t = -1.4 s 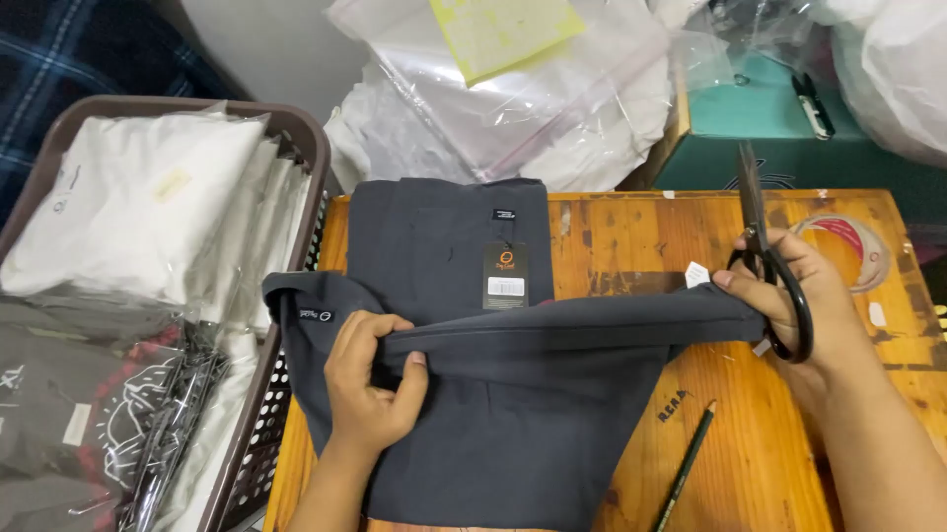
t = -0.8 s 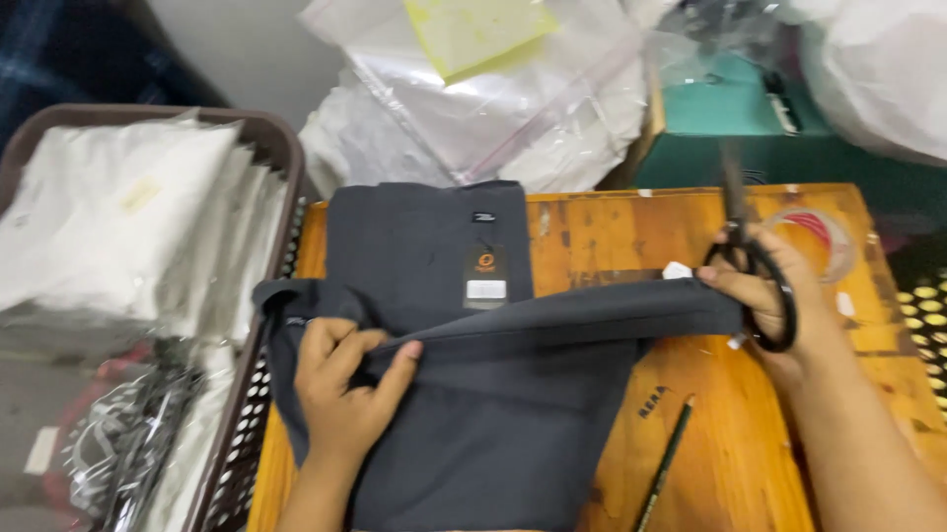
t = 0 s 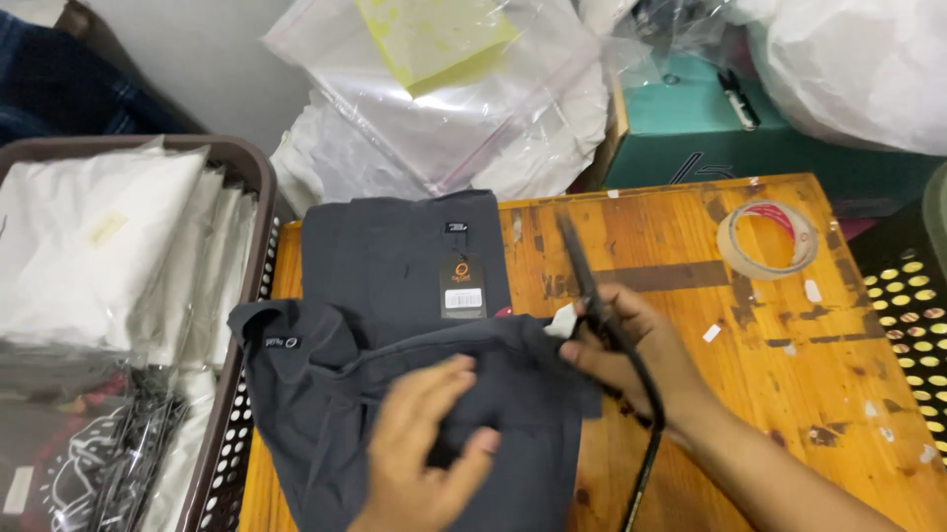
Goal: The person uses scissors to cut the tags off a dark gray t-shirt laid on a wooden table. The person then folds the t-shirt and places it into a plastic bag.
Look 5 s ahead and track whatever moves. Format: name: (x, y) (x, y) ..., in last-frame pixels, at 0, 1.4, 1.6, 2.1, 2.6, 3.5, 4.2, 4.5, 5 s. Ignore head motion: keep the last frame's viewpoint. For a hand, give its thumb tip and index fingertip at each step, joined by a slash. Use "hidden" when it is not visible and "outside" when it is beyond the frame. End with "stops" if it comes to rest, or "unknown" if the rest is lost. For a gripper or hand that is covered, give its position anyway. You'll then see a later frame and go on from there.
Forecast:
black-handled scissors: (599, 318) (572, 364) (603, 331) (584, 342) (586, 336) (587, 323) (575, 379) (556, 398) (570, 391)
unfolded dark gray t-shirt: (414, 417) (399, 420) (407, 420) (410, 422) (408, 426) (396, 425) (388, 418) stops
left hand: (489, 433)/(472, 382) (493, 414)/(493, 406) (416, 380)/(416, 367) (391, 377)/(413, 368) (410, 382)/(420, 370) (442, 416)/(452, 415) (417, 423)/(444, 425) (435, 430)/(447, 424) (449, 431)/(469, 425)
right hand: (562, 351)/(577, 317) (532, 408)/(545, 356) (556, 375)/(575, 333) (546, 390)/(559, 348) (549, 388)/(562, 341) (552, 372)/(561, 329) (569, 467)/(545, 358) (538, 454)/(528, 384) (573, 375)/(557, 371)

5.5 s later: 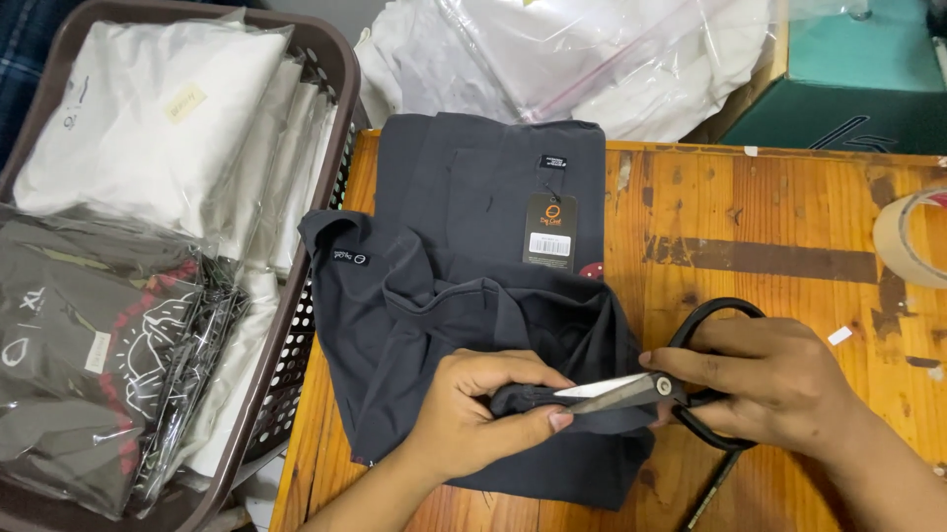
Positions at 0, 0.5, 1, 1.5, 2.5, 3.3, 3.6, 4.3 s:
right hand: (682, 363)/(651, 359) (678, 370)/(649, 361) (668, 375)/(653, 351) (657, 379)/(654, 356) (672, 355)/(651, 343) (662, 369)/(645, 351) stops

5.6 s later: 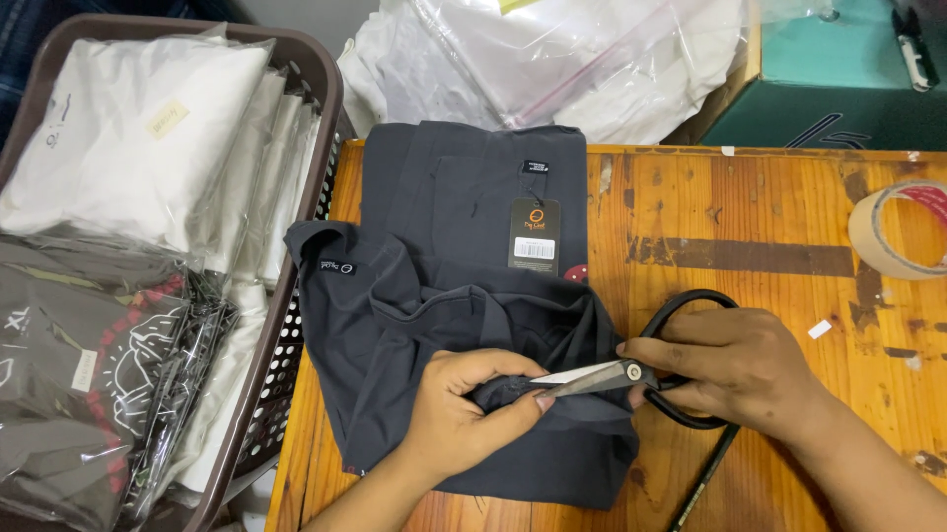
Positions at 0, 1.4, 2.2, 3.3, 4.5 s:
black-handled scissors: (641, 372) (641, 372) (639, 372) (639, 370) (654, 355)
right hand: (648, 366)/(626, 346) (651, 381)/(627, 350) (645, 375)/(627, 348) (655, 385)/(632, 345) (646, 381)/(639, 346)

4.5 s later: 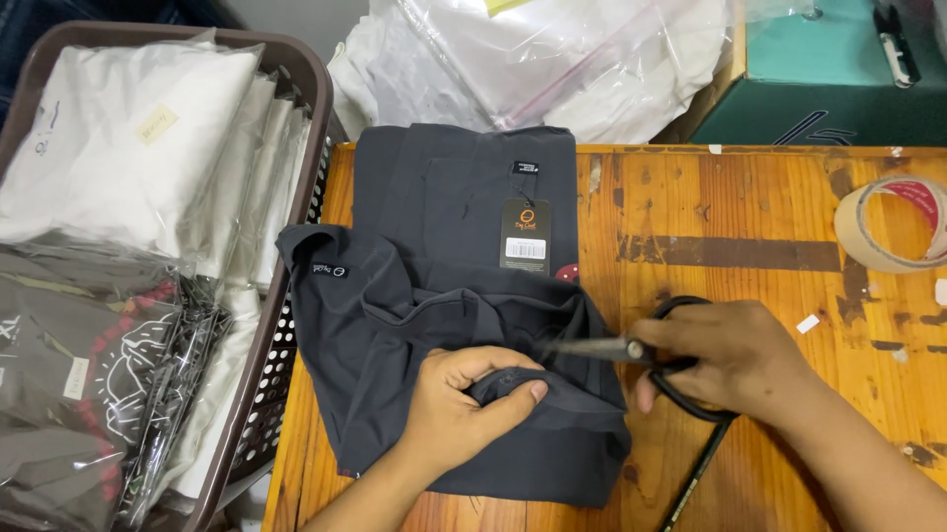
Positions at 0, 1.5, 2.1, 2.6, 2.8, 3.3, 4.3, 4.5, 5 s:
black-handled scissors: (644, 352) (738, 265) (663, 346) (726, 290) (736, 268) (674, 339) (655, 340) (662, 347) (633, 356)
unfolded dark gray t-shirt: (450, 369) (472, 359) (467, 374) (470, 368) (476, 366) (463, 369) stops
left hand: (542, 383)/(542, 377) (577, 468)/(555, 457) (534, 505)/outside (578, 478)/(581, 485) (561, 421)/(539, 432) (553, 392)/(549, 407) (569, 409)/(569, 370) (567, 398)/(572, 376) (572, 434)/(569, 423)
right hand: (637, 378)/(628, 343) (678, 290)/(703, 263) (633, 406)/(642, 368) (664, 305)/(692, 287) (692, 275)/(721, 259) (647, 354)/(646, 327) (604, 367)/(628, 344) (608, 373)/(629, 354) (584, 401)/(608, 356)

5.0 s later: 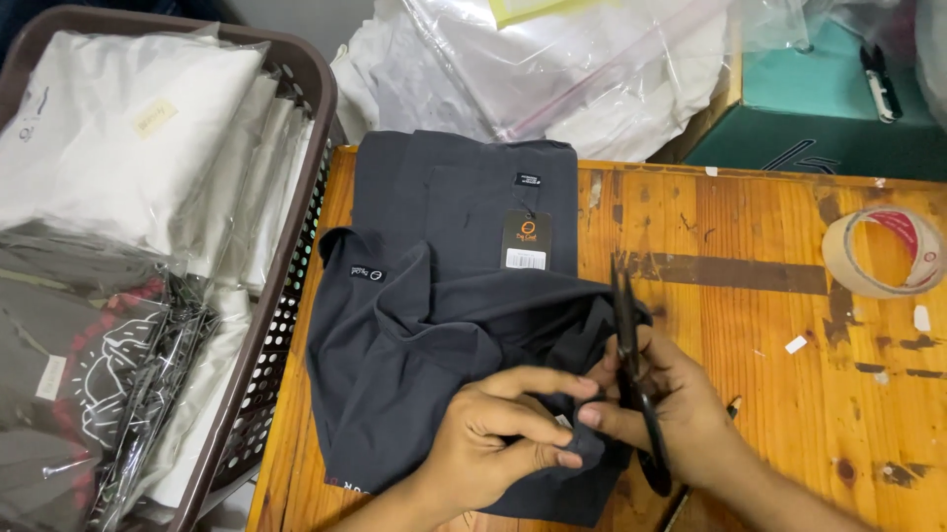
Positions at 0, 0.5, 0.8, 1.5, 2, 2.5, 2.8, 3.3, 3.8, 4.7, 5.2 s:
black-handled scissors: (632, 372) (629, 384) (610, 393) (605, 393) (610, 394) (631, 381) (618, 392) (618, 388) (621, 396) stops
left hand: (575, 449)/(573, 438) (503, 379)/(496, 378) (498, 374)/(498, 371) (503, 375)/(507, 372) (502, 371)/(502, 365) (515, 385)/(527, 386) (513, 385)/(529, 383) (514, 387)/(531, 385) (513, 387)/(525, 394) stops
right hand: (582, 416)/(607, 372) (598, 448)/(600, 352) (583, 411)/(591, 357) (582, 401)/(590, 370) (580, 404)/(598, 371) (594, 409)/(621, 367) (588, 410)/(611, 370) (593, 403)/(612, 366) (585, 428)/(615, 377) (593, 402)/(612, 370) (592, 446)/(613, 373)

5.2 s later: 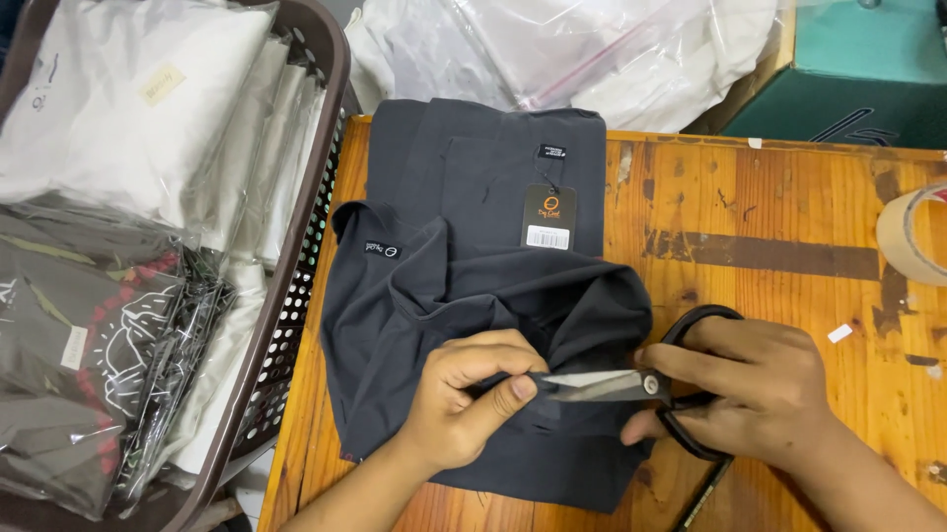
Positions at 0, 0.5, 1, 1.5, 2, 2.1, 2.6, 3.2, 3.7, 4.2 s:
black-handled scissors: (656, 384) (652, 381) (648, 381) (646, 382) (663, 380) (657, 378) (650, 373) (676, 355) (706, 243) (701, 238)
left hand: (537, 380)/(549, 387) (535, 380)/(544, 382) (537, 380)/(549, 386) (535, 375)/(547, 382) (537, 378)/(549, 381) (533, 373)/(542, 380) (533, 371)/(538, 370) (534, 370)/(538, 375) (474, 342)/(507, 382) (420, 315)/(464, 361)
right hand: (615, 437)/(640, 361) (624, 385)/(653, 360) (612, 443)/(638, 361) (608, 398)/(642, 365) (619, 435)/(647, 356) (615, 434)/(639, 357) (613, 389)/(644, 354) (630, 405)/(671, 335) (716, 280)/(731, 231) (715, 258)/(731, 244)

